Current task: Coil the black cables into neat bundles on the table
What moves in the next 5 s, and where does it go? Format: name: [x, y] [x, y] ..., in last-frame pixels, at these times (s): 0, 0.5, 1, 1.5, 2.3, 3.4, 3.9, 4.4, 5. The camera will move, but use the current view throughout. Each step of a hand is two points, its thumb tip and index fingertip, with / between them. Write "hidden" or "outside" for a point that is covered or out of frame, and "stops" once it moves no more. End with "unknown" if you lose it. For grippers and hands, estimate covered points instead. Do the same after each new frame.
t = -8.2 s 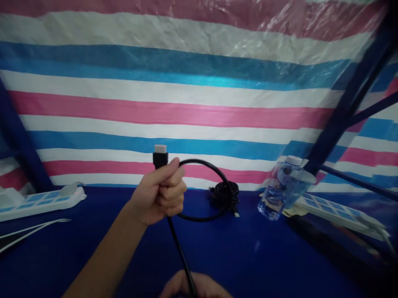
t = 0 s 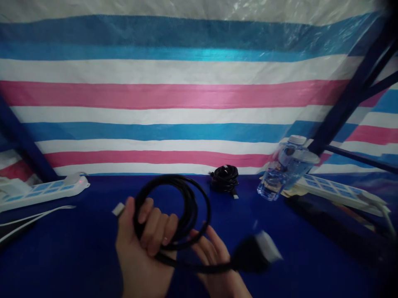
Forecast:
black HDMI cable: [173, 214] [193, 252] [208, 258] [220, 251] [261, 250] [219, 259] [221, 270] [215, 248] [211, 253]
left hand: [137, 198]/[145, 224] [159, 233]/[166, 268] [200, 245]/[195, 285] [202, 224]/[203, 279] [176, 213]/[179, 227] [217, 241]/[203, 253] [193, 257]/[207, 250] [196, 224]/[185, 219] [193, 236]/[183, 230]
right hand: [216, 236]/[199, 218] [236, 235]/[219, 215] [224, 271]/[201, 231] [220, 242]/[210, 227] [256, 236]/[261, 231] [221, 242]/[219, 243] [227, 264]/[233, 257] [235, 231]/[222, 211] [213, 241]/[214, 220]

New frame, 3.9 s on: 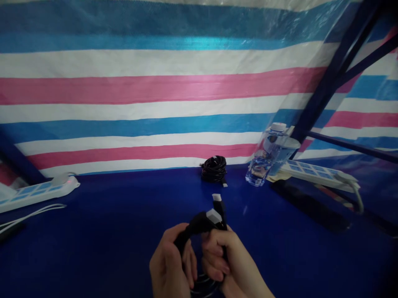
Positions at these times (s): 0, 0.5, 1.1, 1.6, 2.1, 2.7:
black HDMI cable: [202, 247] [197, 229] [194, 234] [199, 232] [196, 234] [198, 221]
left hand: [173, 236]/[191, 232] [180, 209]/[171, 206] [178, 220]/[168, 216] [189, 216]/[178, 205] [194, 223]/[181, 207] [198, 203]/[193, 198]
right hand: [209, 242]/[215, 236] [214, 211]/[206, 196] [194, 222]/[198, 205] [203, 222]/[197, 202] [192, 227]/[196, 217] [208, 206]/[198, 197]

